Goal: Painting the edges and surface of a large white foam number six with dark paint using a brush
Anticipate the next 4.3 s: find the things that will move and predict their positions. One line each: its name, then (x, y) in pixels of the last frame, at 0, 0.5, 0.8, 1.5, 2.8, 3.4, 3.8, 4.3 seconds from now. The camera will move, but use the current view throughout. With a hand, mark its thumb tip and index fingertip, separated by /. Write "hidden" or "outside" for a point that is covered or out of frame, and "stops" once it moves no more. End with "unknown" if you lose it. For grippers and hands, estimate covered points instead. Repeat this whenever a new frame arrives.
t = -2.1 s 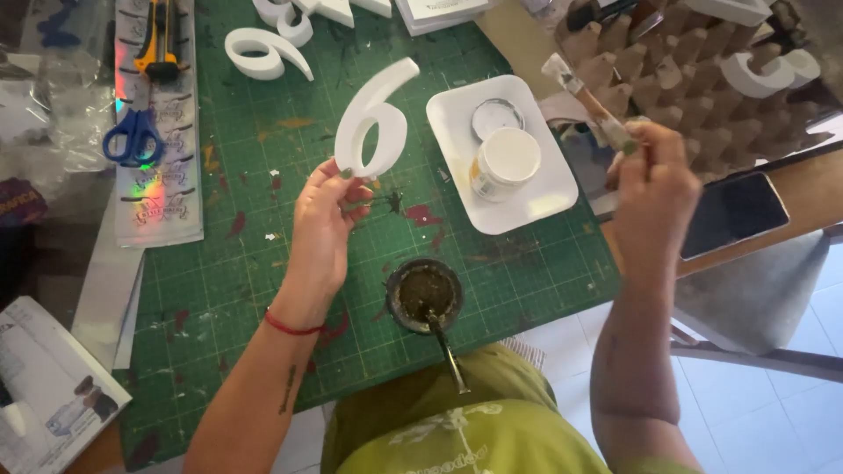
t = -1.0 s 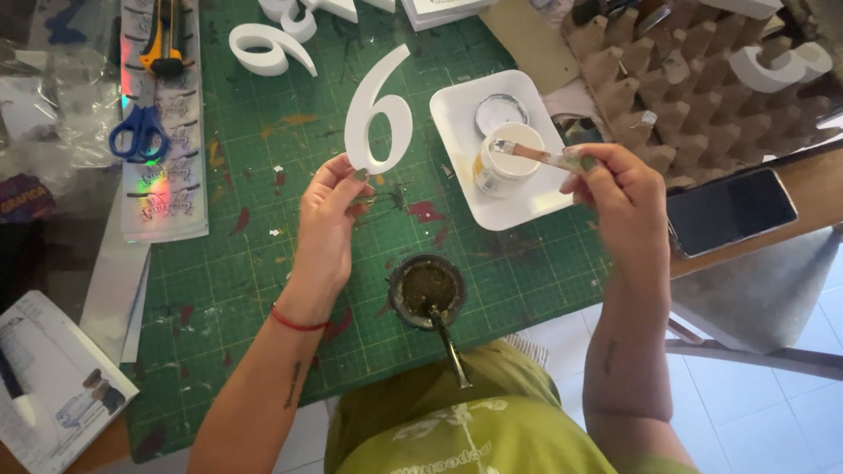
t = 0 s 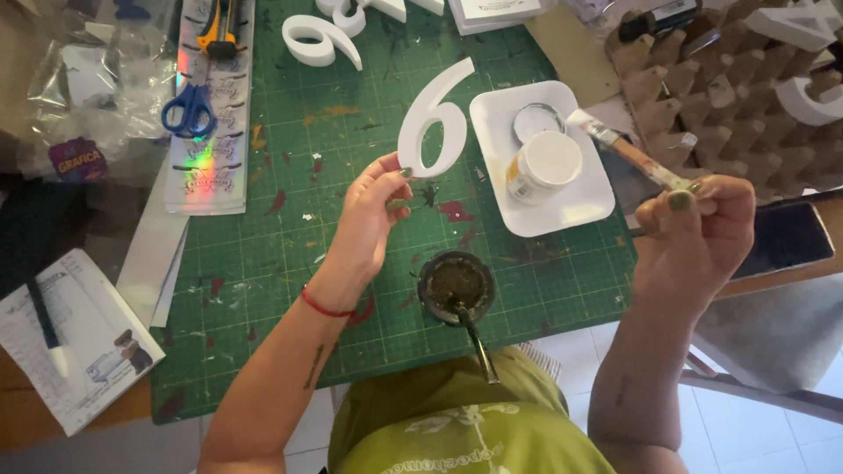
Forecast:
large white foam number six: (431, 120) (431, 115) (432, 120) (351, 218) (378, 237) (399, 260) (401, 262) (406, 261)
flat paintbrush with wooden handle: (636, 157) (595, 175) (580, 160) (463, 178) (517, 188) (492, 230) (499, 224) (505, 227)
left hand: (403, 176)/(413, 158) (409, 174)/(415, 157) (398, 181)/(400, 142) (319, 287)/(331, 232) (343, 297)/(360, 242) (360, 306)/(375, 252) stops
right hand: (682, 193)/(695, 200) (654, 195)/(652, 174) (645, 191)/(643, 181) (517, 182)/(538, 171) (568, 192)/(606, 194) (554, 227)/(573, 224) (556, 224)/(579, 223) (563, 227)/(584, 234)

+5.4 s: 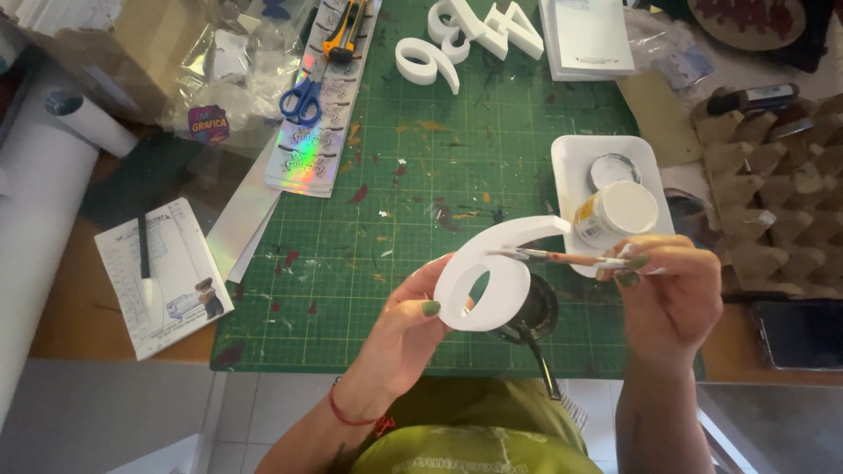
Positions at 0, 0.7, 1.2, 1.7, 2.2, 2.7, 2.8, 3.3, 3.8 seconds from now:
large white foam number six: (489, 271) (484, 264) (465, 253) (448, 263) (450, 263) (450, 264) (451, 263) (453, 250) (445, 246)
flat paintbrush with wooden handle: (569, 259) (583, 257) (628, 230) (604, 218) (605, 197) (605, 204) (613, 215) (562, 254) (611, 252)
left hand: (440, 302)/(464, 257) (441, 300)/(461, 252) (421, 281)/(451, 239) (400, 273)/(440, 250) (403, 277)/(443, 255) (405, 276)/(444, 254) (405, 278)/(443, 256) (427, 293)/(433, 241) (402, 286)/(413, 237)
right hand: (618, 265)/(641, 266) (634, 272)/(657, 280) (682, 234)/(701, 225) (658, 193)/(682, 188) (669, 171)/(687, 160) (667, 178)/(683, 171) (670, 184)/(692, 178) (613, 280)/(623, 294) (665, 270)/(707, 301)

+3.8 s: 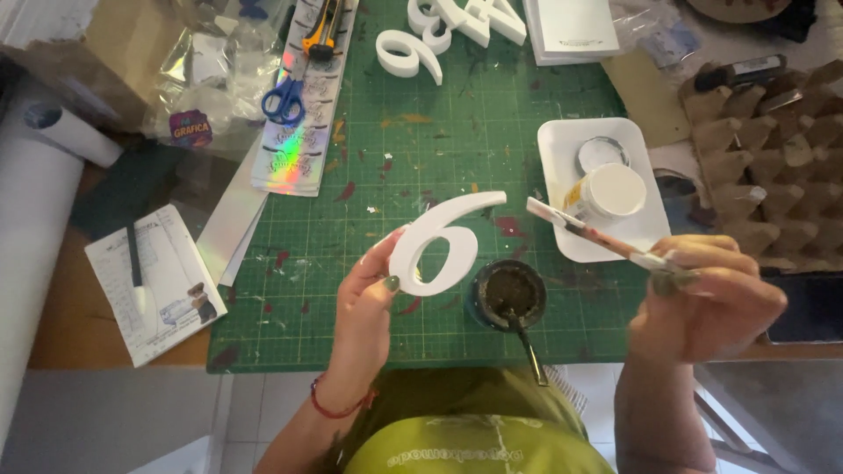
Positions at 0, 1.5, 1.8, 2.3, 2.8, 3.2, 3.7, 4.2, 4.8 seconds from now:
large white foam number six: (437, 242) (438, 209) (438, 208) (435, 202) (434, 204) (432, 197) (437, 204) stops
flat paintbrush with wooden handle: (603, 240) (510, 246) (550, 215) (520, 249) (507, 259) (496, 286) (493, 290) (511, 276) (538, 214)
left hand: (396, 285)/(405, 235) (399, 261)/(417, 218) (402, 261)/(416, 218) (402, 264)/(413, 219) (401, 259)/(411, 217) (399, 255)/(407, 214) (409, 257)/(415, 212) (408, 259)/(414, 214) (402, 256)/(420, 210)
right hand: (658, 256)/(702, 284) (549, 239)/(563, 236) (613, 220)/(619, 260) (557, 280)/(568, 290) (555, 286)/(563, 296) (544, 317)/(546, 326) (553, 305)/(551, 325) (559, 295)/(559, 311) (584, 211)/(607, 214)

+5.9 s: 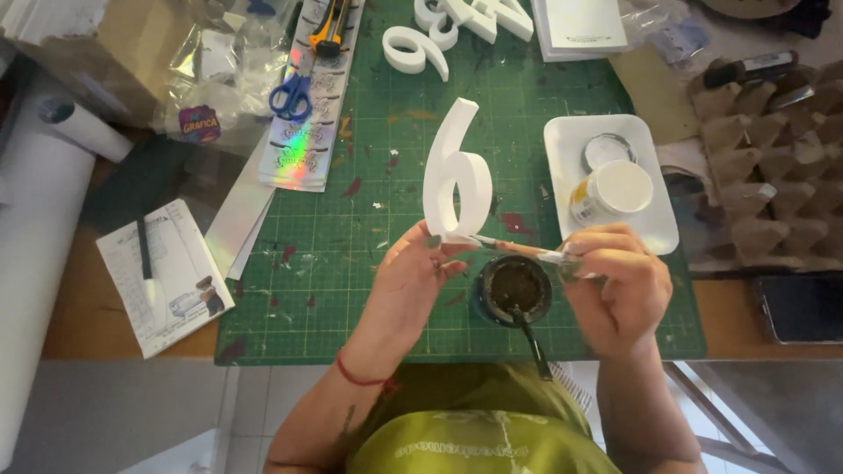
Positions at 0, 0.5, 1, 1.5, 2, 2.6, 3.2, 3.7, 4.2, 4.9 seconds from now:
large white foam number six: (456, 171) (451, 178) (432, 172) (463, 158) (507, 146) (505, 147) (505, 149) (506, 151) (512, 151) (514, 152)
flat paintbrush with wooden handle: (520, 249) (527, 247) (508, 262) (689, 188) (647, 194) (638, 191) (664, 210) (646, 211) (582, 208) (598, 206)
left hand: (440, 248)/(456, 215) (434, 239)/(457, 231) (431, 225)/(436, 236) (463, 223)/(466, 218) (494, 193)/(495, 207) (492, 192)/(494, 207) (488, 198)/(492, 207) (486, 196)/(494, 208) (490, 197)/(491, 213) (490, 200)/(489, 217)
right hand: (563, 258)/(575, 274) (571, 252)/(584, 269) (556, 284)/(557, 294) (736, 213)/(749, 212) (658, 196)/(671, 199) (648, 193)/(658, 198) (704, 209)/(699, 213) (700, 232)/(702, 229) (620, 217)/(617, 219) (649, 220)/(645, 218)

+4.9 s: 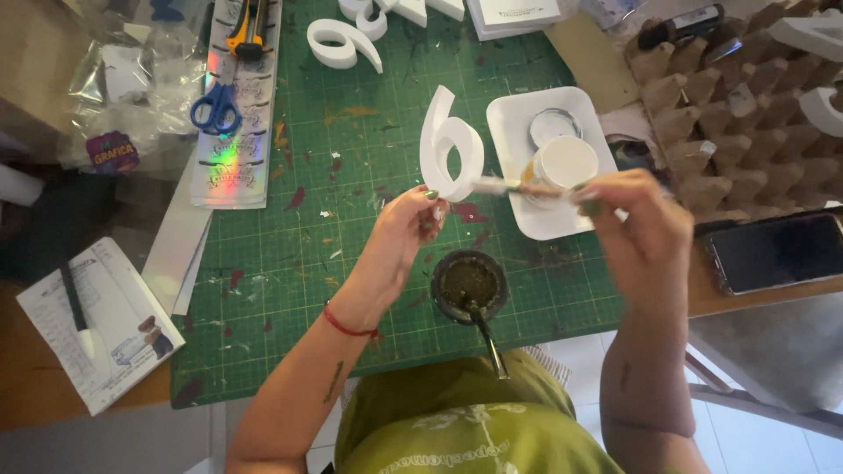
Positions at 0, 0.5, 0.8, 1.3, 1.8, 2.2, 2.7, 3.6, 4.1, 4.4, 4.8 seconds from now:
large white foam number six: (449, 145) (451, 146) (453, 144) (467, 149) (471, 151) (469, 147) (475, 154) (471, 151) (447, 136) (431, 127) (434, 131)
flat paintbrush with wooden handle: (540, 191) (530, 198) (575, 169) (536, 176) (539, 174) (537, 176) (532, 183) (529, 177) (539, 166) (499, 158) (462, 172)
left hand: (433, 198)/(433, 216) (434, 200)/(433, 219) (434, 206)/(449, 211) (451, 217)/(469, 207) (456, 219)/(476, 208) (453, 215)/(469, 210) (458, 224)/(476, 212) (453, 222)/(469, 215) (440, 202)/(457, 194) (432, 205)/(435, 191) (441, 205)/(440, 201)
right hand: (591, 199)/(586, 198) (580, 203)/(578, 200) (624, 173)/(624, 171) (578, 182)/(573, 167) (586, 177)/(581, 165) (583, 180)/(579, 168) (572, 178)/(565, 169) (565, 181)/(561, 171) (576, 170)/(573, 163) (527, 189)/(520, 169) (475, 191)/(471, 176)

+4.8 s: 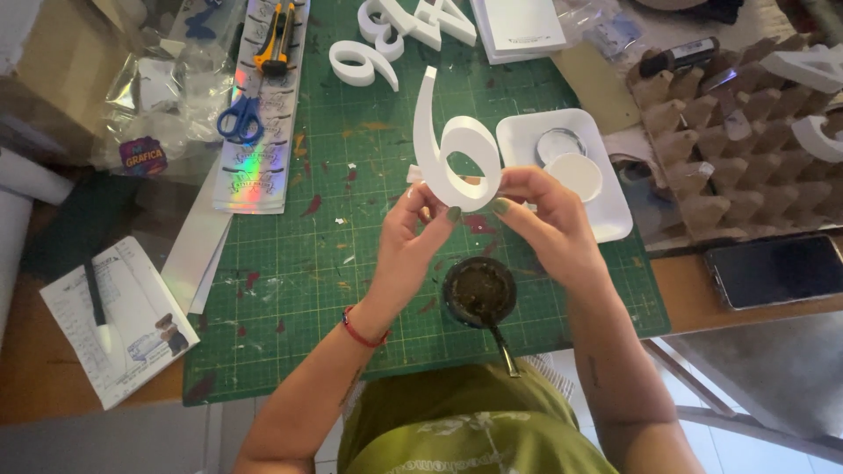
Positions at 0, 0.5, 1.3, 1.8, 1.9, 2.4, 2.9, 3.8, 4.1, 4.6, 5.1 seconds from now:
large white foam number six: (452, 144) (468, 148) (428, 146) (423, 147) (422, 144) (423, 149) (429, 152) (452, 156) (457, 165) (473, 172) (471, 166)
flat paintbrush with wooden handle: (477, 182) (496, 180) (542, 225) (561, 194) (554, 194) (524, 196) (536, 195) (620, 223) (586, 249) (518, 217) (502, 222)
left hand: (455, 213)/(454, 209) (453, 206)/(457, 186) (419, 181)/(421, 183) (410, 179)/(424, 192) (406, 171)/(424, 191) (407, 180)/(419, 196) (413, 181)/(426, 195) (437, 193)/(443, 185) (432, 206)/(427, 188) (442, 211)/(433, 193) (442, 207)/(429, 193)
right hand: (488, 200)/(484, 186) (510, 199)/(514, 184) (596, 245)/(584, 243) (611, 212)/(603, 207) (600, 215)/(595, 210) (563, 209)/(558, 209) (581, 207)/(580, 206) (675, 233)/(694, 228) (655, 276)/(665, 274) (530, 242)/(535, 240) (513, 252)/(515, 249)

